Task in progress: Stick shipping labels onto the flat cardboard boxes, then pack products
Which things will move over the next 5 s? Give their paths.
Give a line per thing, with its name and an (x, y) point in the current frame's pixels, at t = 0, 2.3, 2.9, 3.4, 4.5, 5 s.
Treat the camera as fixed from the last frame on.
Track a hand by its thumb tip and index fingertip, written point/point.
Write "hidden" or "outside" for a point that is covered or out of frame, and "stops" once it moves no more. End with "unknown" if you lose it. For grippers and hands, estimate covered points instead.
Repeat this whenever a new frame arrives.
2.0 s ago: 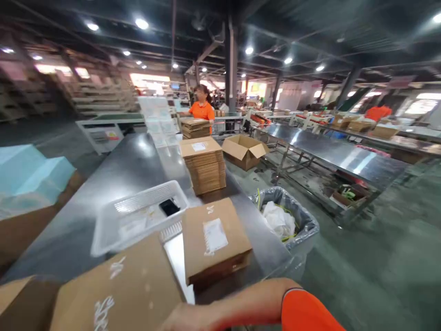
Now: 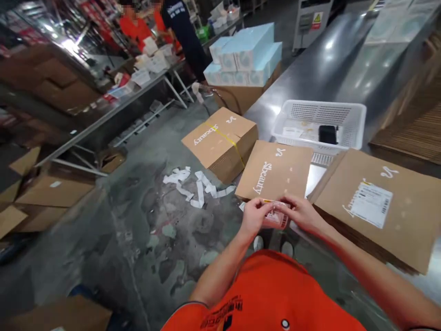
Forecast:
strip of shipping labels: (273, 216) (346, 218) (338, 212) (346, 215) (260, 222) (242, 227)
flat cardboard box with logo: (372, 207) hidden outside hidden hidden hidden
flat cardboard box with logo: (276, 172) (412, 225) (400, 213) (419, 223) (378, 198) (378, 198)
white shipping label: hidden (373, 217) (363, 206) (374, 215) (385, 204) (385, 204)
left hand: (273, 205)/(270, 209) (359, 208)/(345, 208) (355, 195)/(344, 197) (365, 198)/(354, 200) (260, 226)/(257, 228) (239, 230)/(241, 238)

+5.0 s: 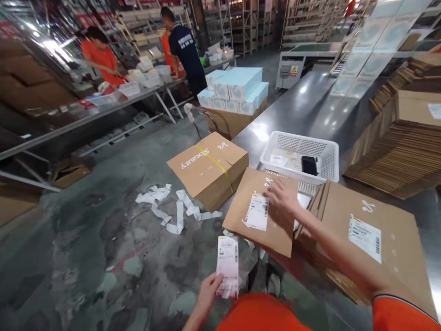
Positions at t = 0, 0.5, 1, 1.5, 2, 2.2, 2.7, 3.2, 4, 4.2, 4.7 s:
strip of shipping labels: (227, 267) (227, 267) (248, 254) (230, 241) (272, 270) (278, 286) (266, 270) (225, 259) (237, 233) (272, 239) (291, 277)
white plastic basket: (300, 158) (297, 148) (293, 154) stops
flat cardboard box with logo: (262, 211) (263, 207) (263, 207) (261, 208) (369, 232) (365, 243) (362, 239) (362, 239) (362, 239) hidden hidden
flat cardboard box: hidden hidden hidden hidden (261, 209) (261, 209) (261, 209) (261, 209) (267, 207) (339, 216) (396, 257)
white shipping label: (258, 211) (256, 209) (256, 209) (256, 210) (362, 235) (365, 246) (359, 241) (359, 241) (359, 241) hidden hidden
white shipping label: hidden hidden hidden hidden hidden hidden hidden (254, 210) (267, 211) (329, 219) (390, 256)
left hand: (224, 273)/(225, 281) (226, 277)/(228, 288) (244, 260)/(241, 245) (228, 232)/(228, 227) (274, 264)/(272, 258) (283, 276)/(277, 275) (265, 259)/(261, 264) (223, 265)/(224, 269) (237, 245)/(238, 240) (270, 256)/(270, 254) (292, 286)/(285, 266)
right hand: (267, 198)/(267, 194) (284, 156)/(289, 163) (246, 235)/(249, 236) (287, 215)/(294, 217) (415, 257)/(422, 247) (392, 251)/(409, 236) (272, 253)/(271, 253) (256, 198)/(259, 186) (295, 220)/(298, 209) (384, 249)/(389, 232) (295, 256)/(294, 251)

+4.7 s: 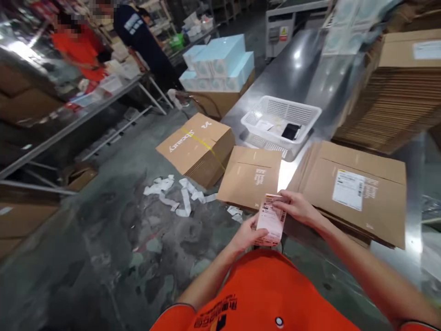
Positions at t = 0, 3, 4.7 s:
strip of shipping labels: (270, 221) (249, 232) (230, 192)
flat cardboard box: hidden (250, 187) (281, 176)
right hand: (271, 204)/(274, 203) (253, 224)/(252, 225) (297, 204)/(312, 189)

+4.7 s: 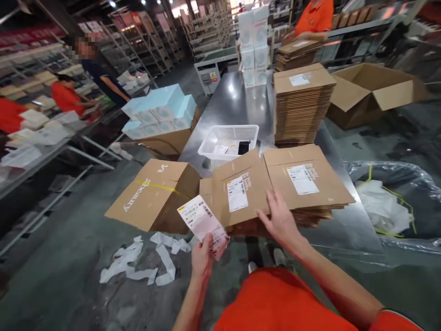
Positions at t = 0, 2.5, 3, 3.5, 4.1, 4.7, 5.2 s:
strip of shipping labels: (204, 225) (283, 201) (262, 235) (236, 278) (229, 259) (206, 240) (243, 236)
flat cardboard box: hidden (229, 200) (229, 200) (229, 200) (229, 200) (227, 201) (315, 166)
white shipping label: hidden hidden hidden hidden (226, 207) (226, 207) (311, 170)
left hand: (216, 230)/(218, 232) (285, 206)/(281, 211) unknown
right hand: (264, 208)/(270, 190) (309, 174)/(301, 157) unknown

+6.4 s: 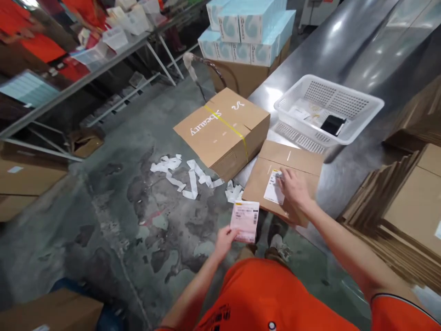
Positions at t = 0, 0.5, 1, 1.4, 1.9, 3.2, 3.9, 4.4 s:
strip of shipping labels: (245, 222) (261, 210) (308, 243) (293, 238) (264, 226) (304, 246) (277, 221) (242, 214)
flat cardboard box: (284, 181) (281, 182) outside (433, 203) (433, 203) hidden hidden hidden
flat cardboard box: hidden hidden (285, 183) (285, 183) (285, 183) outside (425, 201) (425, 201)
white shipping label: (275, 188) (276, 187) outside outside outside hidden hidden hidden
white shipping label: hidden hidden hidden hidden (278, 188) outside hidden hidden
left hand: (242, 226)/(242, 230) (249, 215)/(254, 216) (306, 248)/(300, 250) (298, 238)/(291, 224) (265, 236)/(262, 232) (304, 252)/(294, 257) (276, 213)/(269, 220) (245, 225)/(244, 229)
right hand: (277, 179)/(281, 167) (310, 201)/(311, 196) outside (301, 226)/(303, 233) (282, 180)/(284, 179) outside (280, 202)/(282, 206) (268, 184)/(271, 172)

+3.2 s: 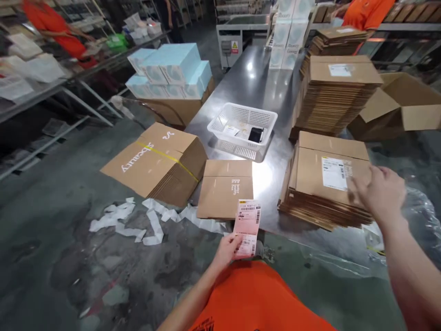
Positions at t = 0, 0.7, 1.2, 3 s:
strip of shipping labels: (247, 228) (225, 218) (197, 226) (247, 236)
flat cardboard box: (332, 171) (301, 165) (301, 165) hidden
white shipping label: hidden hidden (222, 192) (341, 171)
left hand: (245, 232)/(244, 241) (222, 211)/(219, 220) (200, 234)/(203, 239) (243, 231)/(241, 237)
right hand: (345, 172)/(354, 164) (223, 200)/(226, 203) (215, 189)/(215, 179) (245, 221)/(246, 224)

